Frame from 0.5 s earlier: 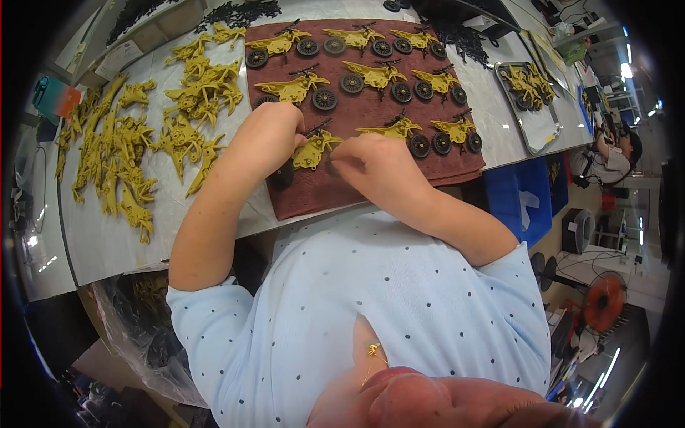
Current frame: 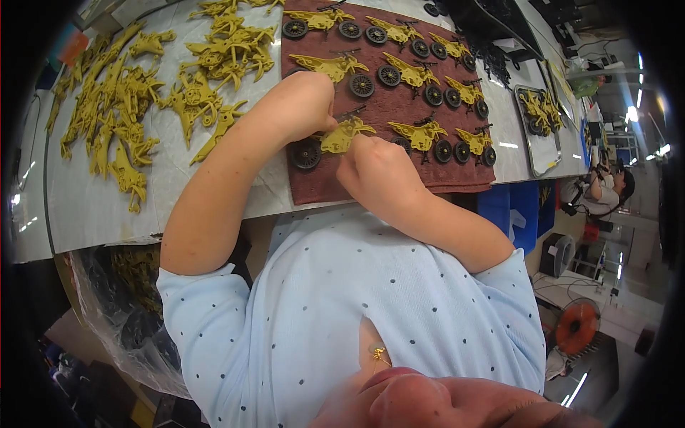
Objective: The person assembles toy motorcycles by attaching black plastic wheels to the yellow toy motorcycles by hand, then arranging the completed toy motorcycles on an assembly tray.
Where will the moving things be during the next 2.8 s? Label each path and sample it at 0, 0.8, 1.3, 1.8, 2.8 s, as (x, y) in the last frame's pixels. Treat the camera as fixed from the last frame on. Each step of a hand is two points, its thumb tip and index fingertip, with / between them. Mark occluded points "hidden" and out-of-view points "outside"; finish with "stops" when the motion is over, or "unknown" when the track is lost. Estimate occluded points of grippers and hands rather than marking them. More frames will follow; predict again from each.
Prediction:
left hand: (328, 125)/(319, 118) (326, 125)/(319, 117) (324, 123)/(317, 115) (326, 182)/(319, 157) (322, 177)/(326, 175)
right hand: (347, 163)/(359, 161) (358, 151)/(367, 159) (439, 134)/(430, 132) (464, 139)/(458, 133) (466, 130)/(459, 128)

